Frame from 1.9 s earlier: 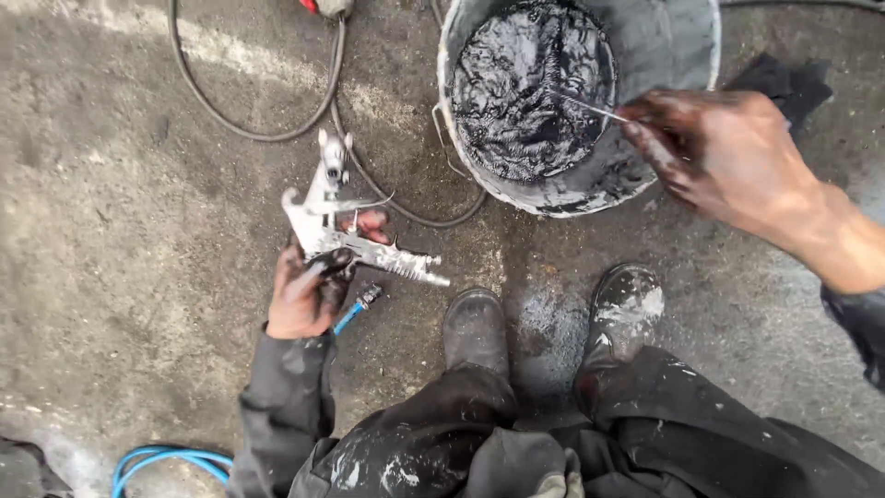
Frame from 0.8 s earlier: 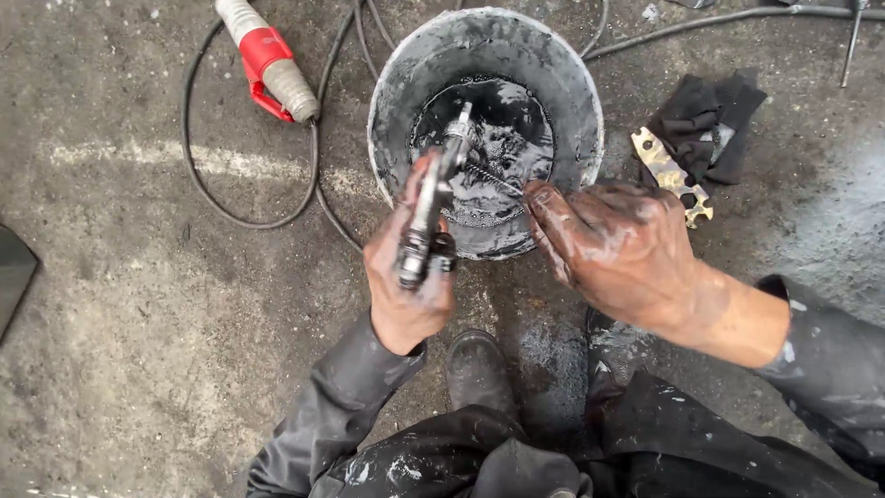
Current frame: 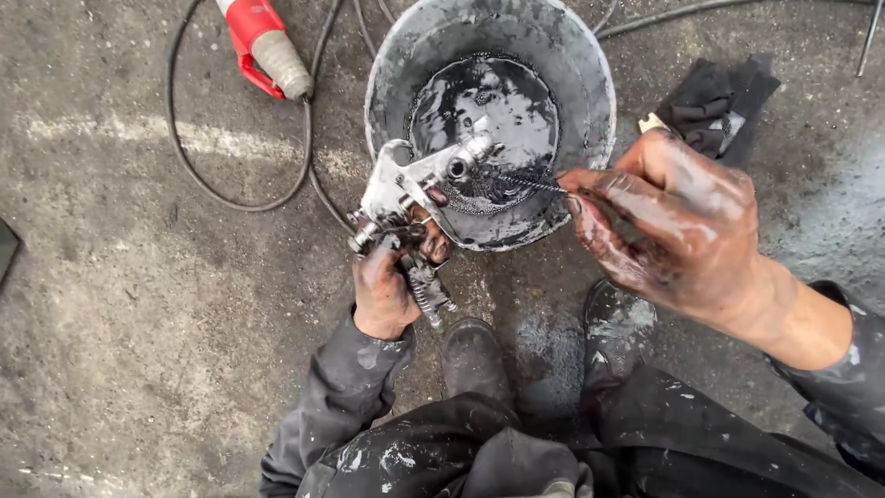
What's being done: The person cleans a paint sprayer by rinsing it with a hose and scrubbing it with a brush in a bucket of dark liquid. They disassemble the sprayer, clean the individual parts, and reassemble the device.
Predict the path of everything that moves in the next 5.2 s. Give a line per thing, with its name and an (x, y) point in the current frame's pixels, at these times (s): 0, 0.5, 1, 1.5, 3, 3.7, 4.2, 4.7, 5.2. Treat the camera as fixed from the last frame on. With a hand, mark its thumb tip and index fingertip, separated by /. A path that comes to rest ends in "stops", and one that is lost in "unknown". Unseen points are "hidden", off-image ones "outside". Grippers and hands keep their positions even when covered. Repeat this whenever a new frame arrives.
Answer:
silver paint spray gun: (407, 196) (439, 201) (428, 207) (431, 204) (432, 191) (426, 199) (432, 192) stops
thin wire bristle brush: (514, 178) (516, 185) (530, 181) (526, 169) (523, 118) (519, 129) (519, 122) (525, 116) (531, 110)
left hand: (406, 229)/(428, 204) (388, 232)/(442, 211) (443, 248)/(441, 219) (400, 238)/(442, 206) (424, 212)/(465, 193) (437, 246)/(447, 221) (428, 227)/(442, 203) (437, 225)/(447, 202) (435, 235)/(441, 233)
right hand: (571, 189)/(578, 185) (565, 195)/(550, 193) (574, 192)/(561, 189) (557, 183)/(553, 179) (500, 192)/(489, 132) (511, 177)/(499, 132) (509, 152)/(538, 175) (513, 150)/(535, 182) (549, 136)/(542, 177)

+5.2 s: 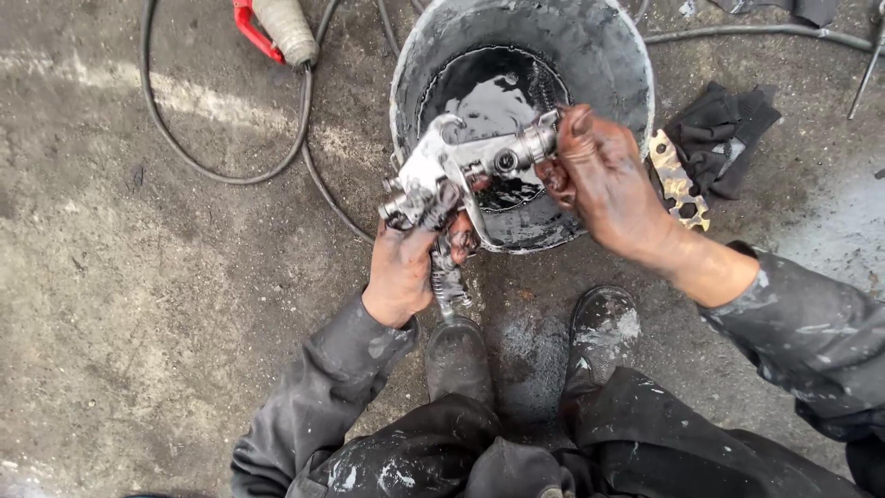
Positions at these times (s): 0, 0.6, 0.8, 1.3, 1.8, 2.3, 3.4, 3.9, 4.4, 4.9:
silver paint spray gun: (444, 172) (455, 178) (452, 170) (442, 193) (434, 183) (428, 170) (442, 180) (436, 178) (414, 178) (417, 186)
thin wire bristle brush: (556, 100) (545, 104) (542, 106) (532, 110) (536, 107) (552, 123) (555, 133) (564, 144) (554, 137) (582, 161)
left hand: (445, 219)/(452, 217) (454, 215)/(477, 187) (456, 211)/(477, 193) (456, 222)/(465, 218) (439, 212)/(447, 202) (418, 211)/(447, 191) (438, 211)/(451, 219) (435, 212)/(448, 196) (408, 206)/(447, 186) (409, 210)/(451, 197)
right hand: (573, 129)/(555, 170) (549, 114)/(572, 169) (538, 113)/(556, 163) (520, 154)/(527, 151) (556, 151)/(527, 126) (516, 184)/(521, 125) (544, 167)/(553, 178) (523, 181)/(520, 171) (562, 101)/(520, 123) (525, 157)/(540, 175)

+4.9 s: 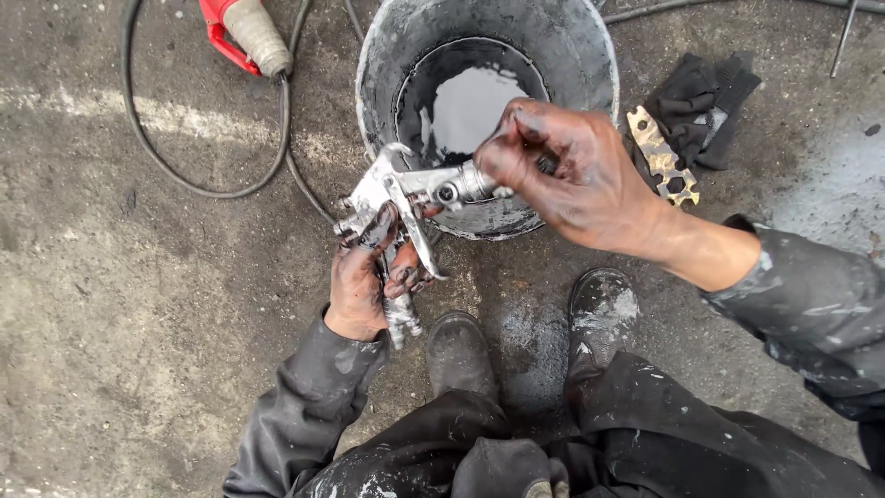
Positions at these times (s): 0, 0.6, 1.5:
silver paint spray gun: (391, 198) (422, 216) (398, 180)
left hand: (386, 223)/(427, 205) (421, 237)/(431, 241) (401, 207)/(412, 194)
right hand: (486, 163)/(506, 178) (502, 226)/(507, 199) (482, 141)/(486, 188)

